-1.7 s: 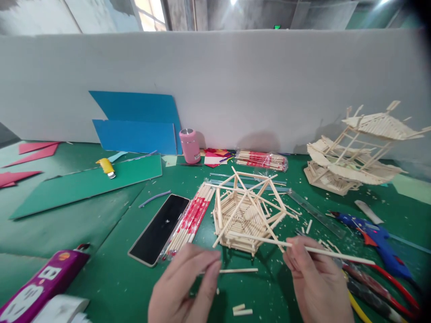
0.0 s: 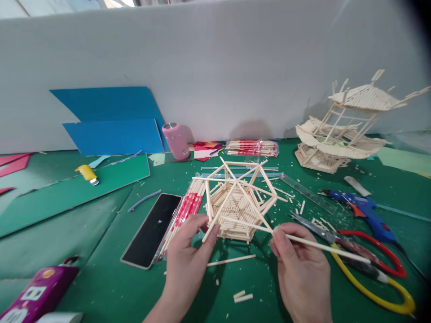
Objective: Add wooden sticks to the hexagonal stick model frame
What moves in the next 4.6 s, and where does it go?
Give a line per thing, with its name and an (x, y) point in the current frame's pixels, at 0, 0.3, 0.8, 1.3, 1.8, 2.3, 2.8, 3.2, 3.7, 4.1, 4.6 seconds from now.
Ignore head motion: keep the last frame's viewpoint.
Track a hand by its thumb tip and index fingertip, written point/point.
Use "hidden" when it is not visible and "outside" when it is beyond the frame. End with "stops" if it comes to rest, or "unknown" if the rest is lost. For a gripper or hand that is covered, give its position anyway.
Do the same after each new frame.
wooden stick: (294, 238) (295, 247) (272, 224) (281, 227) (282, 228) (281, 226) (279, 225) (280, 225) (278, 224) stops
left hand: (215, 228)/(215, 222) (215, 229)/(215, 224) (213, 230)/(216, 224) (215, 231)/(217, 224) (215, 230)/(218, 223) (216, 229)/(218, 223) (215, 229)/(218, 226) (216, 229)/(220, 225) (214, 230)/(220, 225) (213, 230)/(218, 228) (211, 236)/(206, 218)
right hand: (274, 232)/(278, 230) (290, 239)/(280, 238) (278, 221)/(269, 220) (278, 224)/(275, 222) (278, 226)/(273, 223) (274, 225)/(268, 222) (274, 224)/(268, 221) (274, 225)/(268, 222) (272, 222)/(266, 220) stops

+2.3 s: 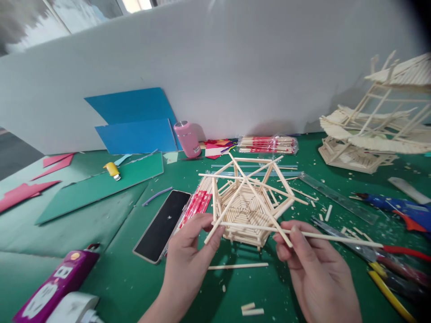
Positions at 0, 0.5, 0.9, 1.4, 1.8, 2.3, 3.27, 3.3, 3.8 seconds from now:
wooden stick: (299, 233) (296, 231) (297, 231) (295, 230) stops
left hand: (221, 230)/(223, 223) (220, 230)/(223, 227) (221, 229)/(225, 225) (219, 230)/(225, 226) (218, 230)/(223, 228) (215, 237)/(210, 217) (266, 231)/(267, 225) (266, 231)/(267, 225) (270, 231)/(271, 227)

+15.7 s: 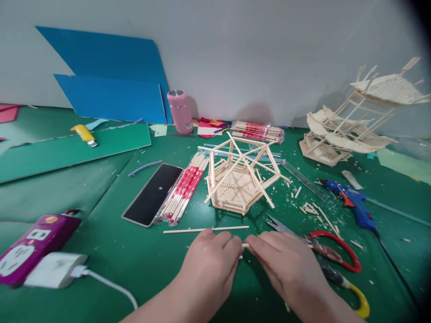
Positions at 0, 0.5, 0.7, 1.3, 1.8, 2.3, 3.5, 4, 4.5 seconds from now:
wooden stick: (244, 246) (224, 225) (230, 232) (236, 222) (242, 203) (238, 196) stops
wooden stick offcut: hidden (243, 258) (246, 244) (283, 248) stops
left hand: (236, 250)/(240, 260) (230, 226)/(233, 237) (238, 232)/(245, 243) (239, 225)/(239, 244) (214, 213)/(210, 210) (220, 198)/(221, 193) (221, 197)/(224, 190) stops
right hand: (255, 251)/(246, 248) (253, 257)/(246, 270) (255, 248)/(244, 241) (250, 219)/(244, 214) (244, 202)/(238, 207) (239, 194)/(232, 197) (239, 193)/(227, 196) stops

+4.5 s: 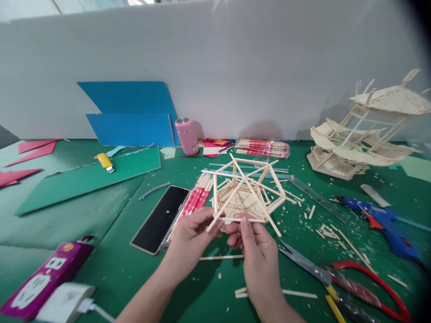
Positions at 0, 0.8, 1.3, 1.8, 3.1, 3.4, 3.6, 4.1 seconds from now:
wooden stick: (242, 220) (242, 220) (241, 221) (248, 266) (268, 274) (272, 274) (260, 267) (246, 229)
red and yellow scissors: (342, 285) (342, 285) (342, 285) (342, 285) (354, 298) stops
left hand: (225, 224)/(231, 217) (226, 226)/(230, 220) (214, 231)/(206, 206) (239, 278)/(252, 263) (278, 273)/(278, 286) (279, 276)/(288, 287) (260, 273)/(270, 284) (230, 243)/(229, 244)
right hand: (245, 218)/(232, 224) (242, 219)/(231, 222) (241, 218)/(231, 223) (240, 273)/(229, 278) (362, 298)/(351, 280) unknown

